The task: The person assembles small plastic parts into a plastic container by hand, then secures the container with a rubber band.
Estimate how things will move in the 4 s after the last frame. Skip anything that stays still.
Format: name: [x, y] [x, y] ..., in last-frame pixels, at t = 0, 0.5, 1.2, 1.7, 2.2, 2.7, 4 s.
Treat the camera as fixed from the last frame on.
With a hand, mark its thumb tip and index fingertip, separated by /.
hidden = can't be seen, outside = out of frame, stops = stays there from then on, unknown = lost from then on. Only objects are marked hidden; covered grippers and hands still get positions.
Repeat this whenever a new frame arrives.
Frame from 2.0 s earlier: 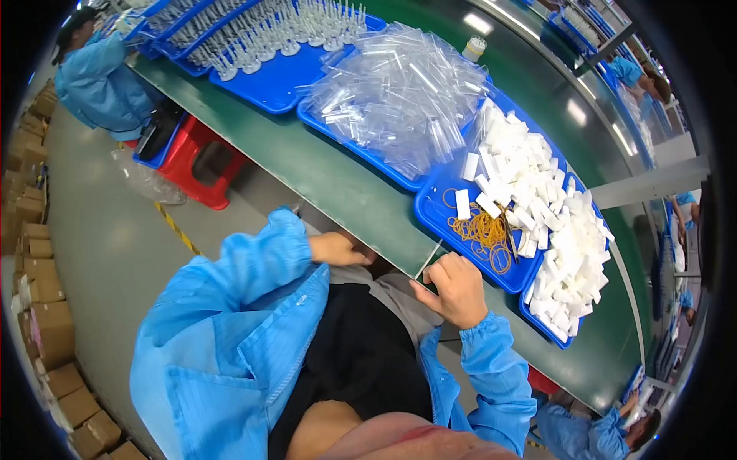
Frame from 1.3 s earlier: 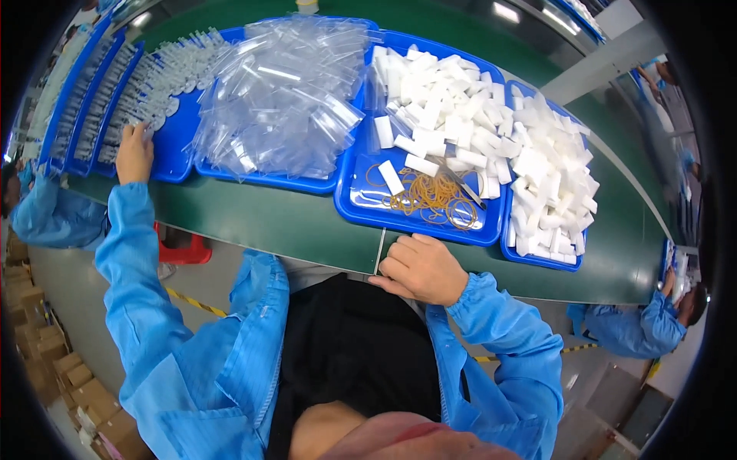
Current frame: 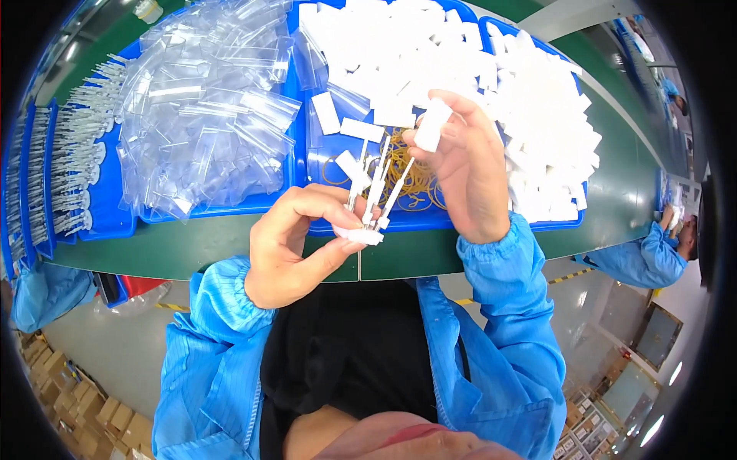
white plastic pronged part with round base: [368, 209] [363, 204] [356, 203] [317, 181] [361, 178] [358, 175] [363, 186]
white foam sleeve: [432, 124] [413, 143] [374, 197] [335, 167] [377, 169] [377, 165] [365, 170]
white foam sleeve: hidden hidden hidden hidden [416, 116] [408, 133] [387, 176]
left hand: [359, 243]/[350, 216] [357, 236]/[340, 210] [348, 227]/[351, 216] [320, 212]/[320, 195] [351, 217]/[369, 189] [347, 207]/[361, 180] [346, 220]/[371, 194]
right hand: [448, 125]/[430, 92] [427, 137]/[410, 111] [395, 184]/[390, 166] [358, 171]/[362, 155] [434, 101]/[421, 83] [422, 115]/[409, 103] [432, 121]/[415, 94]

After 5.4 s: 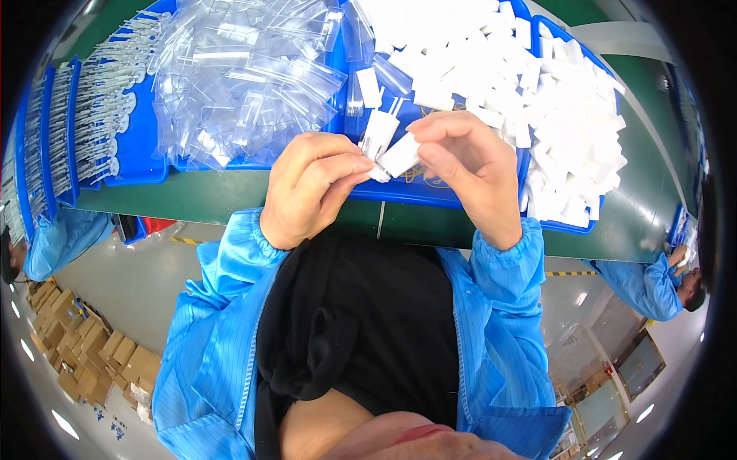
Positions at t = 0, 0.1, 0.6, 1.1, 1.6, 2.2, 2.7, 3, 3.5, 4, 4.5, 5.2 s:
white plastic pronged part with round base: [378, 159] [378, 158] [381, 159] [378, 158] [390, 163] [390, 160] [385, 165] [385, 167] [385, 166] [377, 158] [386, 161] [404, 180]
white foam sleeve: [379, 132] [379, 132] [376, 139] [365, 139] [374, 142] [372, 138] [375, 138] [371, 143] [370, 143] [360, 133] [372, 136] [392, 154]
white foam sleeve: [383, 138] [384, 137] [386, 143] [380, 144] [394, 151] hidden hidden hidden hidden hidden hidden hidden
white foam sleeve: hidden hidden hidden hidden [454, 94] [409, 150] [400, 166] [402, 177] [402, 167] [392, 154] [401, 157] [419, 182]
white foam sleeve: hidden hidden hidden hidden hidden hidden hidden hidden hidden hidden [465, 127] [455, 112]
left hand: [365, 171]/[367, 157] [365, 169]/[367, 158] [364, 176]/[370, 167] [359, 183]/[365, 173] [365, 192]/[384, 184] [363, 190]/[383, 180] [365, 182]/[375, 163] [365, 192]/[385, 184] [370, 190]/[385, 181] [361, 180]/[372, 166] [358, 183]/[384, 171] [379, 200]/[393, 192]
right hand: [426, 147]/[424, 131] [421, 151]/[420, 135] [408, 165]/[414, 147] [443, 109]/[438, 96] [462, 94]/[458, 64] [424, 128]/[419, 113] [412, 160]/[407, 137] [411, 186]/[406, 168] [420, 168]/[411, 149] [472, 127]/[463, 110] [473, 131]/[481, 108] [482, 105]/[472, 86]

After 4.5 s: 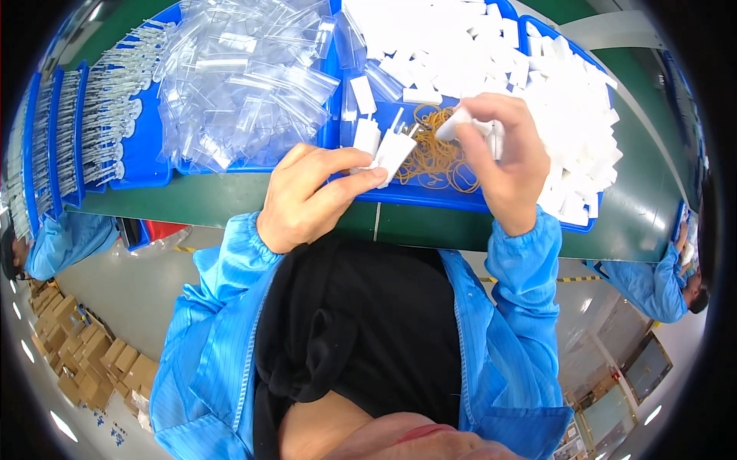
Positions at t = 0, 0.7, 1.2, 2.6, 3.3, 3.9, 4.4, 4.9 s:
white plastic pronged part with round base: [379, 161] [396, 179] [391, 171] [374, 174] [354, 170] [374, 178] [379, 181] [381, 182]
white foam sleeve: [365, 138] [384, 154] [379, 145] [361, 150] [334, 157] [353, 157] [366, 152] [368, 155]
white foam sleeve: [394, 158] [411, 181] [406, 176] hidden hidden hidden hidden hidden
white foam sleeve: [454, 124] [444, 112] [405, 147] [389, 171] [366, 170] [384, 178] stops
clear plastic sleeve: hidden hidden hidden hidden hidden [417, 130] [420, 137] [417, 148]
left hand: [353, 184]/[376, 170] [373, 200]/[385, 190] [371, 195]/[386, 180] [361, 201]/[372, 192] [342, 195]/[348, 186] [356, 200]/[361, 187] stops
right hand: [462, 128]/[468, 105] [470, 104]/[460, 86] [431, 131]/[426, 119] [397, 170]/[389, 149] [401, 110]/[387, 80] [427, 130]/[422, 92] [425, 149]/[438, 104] [422, 156]/[441, 119]

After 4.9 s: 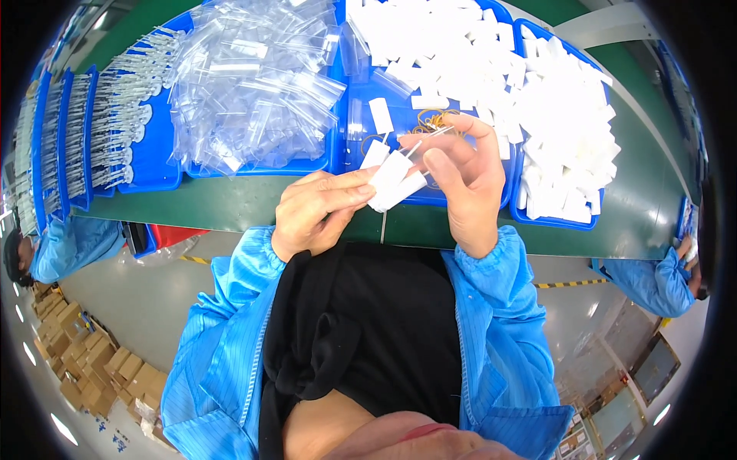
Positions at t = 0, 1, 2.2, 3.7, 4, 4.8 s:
white plastic pronged part with round base: [388, 182] [387, 182] [349, 151] [382, 168] [388, 170] [392, 176]
clear plastic sleeve: [421, 147] [407, 172] [370, 152] hidden hidden hidden
clear plastic sleeve: hidden hidden hidden [429, 133] [426, 149] [410, 177]
left hand: [363, 197]/[367, 190] [367, 199]/[372, 189] [328, 180]/[336, 170] [360, 196]/[380, 184] [366, 200]/[381, 186] [366, 192]/[375, 172]
right hand: [427, 154]/[443, 119] [408, 181]/[416, 144] [409, 114]/[400, 95] [418, 112]/[422, 108] [414, 126]/[428, 120] [412, 139]/[425, 131]

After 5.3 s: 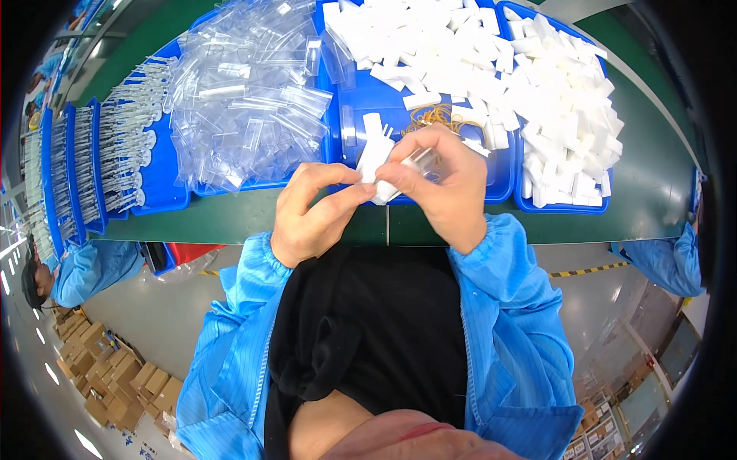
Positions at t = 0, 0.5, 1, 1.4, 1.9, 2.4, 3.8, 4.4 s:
white plastic pronged part with round base: [381, 175] [383, 180] [396, 188] [387, 184] [316, 154] [352, 164] [381, 179] [382, 178]
clear plastic sleeve: hidden hidden hidden hidden hidden [419, 83] [405, 169] [398, 177]
left hand: [359, 192]/[367, 185] [366, 200]/[366, 193] [380, 208]/[385, 192] [365, 214]/[378, 200] [316, 184]/[305, 177] [341, 200]/[348, 187] [366, 200]/[374, 189] [363, 198]/[370, 188]
right hand: [379, 169]/[398, 154] [395, 190]/[399, 168] [420, 195]/[419, 173] [409, 190]/[403, 168] [371, 126]/[363, 103] [400, 93]/[405, 65] [389, 167]/[405, 141] [384, 180]/[404, 148]

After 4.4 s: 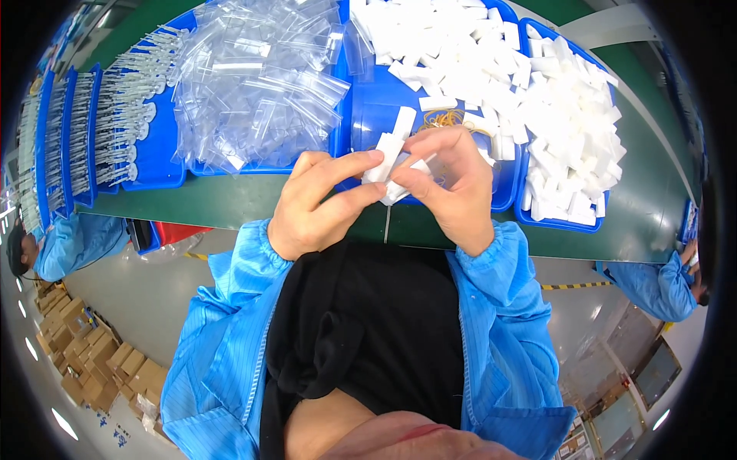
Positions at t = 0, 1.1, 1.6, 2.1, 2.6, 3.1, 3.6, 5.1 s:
white plastic pronged part with round base: [391, 176] [397, 184] [366, 167] [356, 162] [381, 171] [387, 170] [389, 177] [388, 177]
clear plastic sleeve: hidden hidden hidden hidden [428, 110] [417, 137] [415, 153] [410, 163]
left hand: [368, 194]/[379, 184] [375, 206]/[384, 196] [351, 197]/[350, 192] [341, 189]/[341, 184] [358, 199]/[363, 186] [363, 196]/[366, 185] [362, 202]/[375, 186] [352, 199]/[381, 184]
right hand: [394, 178]/[417, 148] [412, 197]/[415, 162] [398, 83]/[380, 63] [385, 98]/[381, 77] [440, 102]/[430, 68] [427, 129]/[430, 100] [422, 150]/[432, 115] [420, 160]/[423, 138]

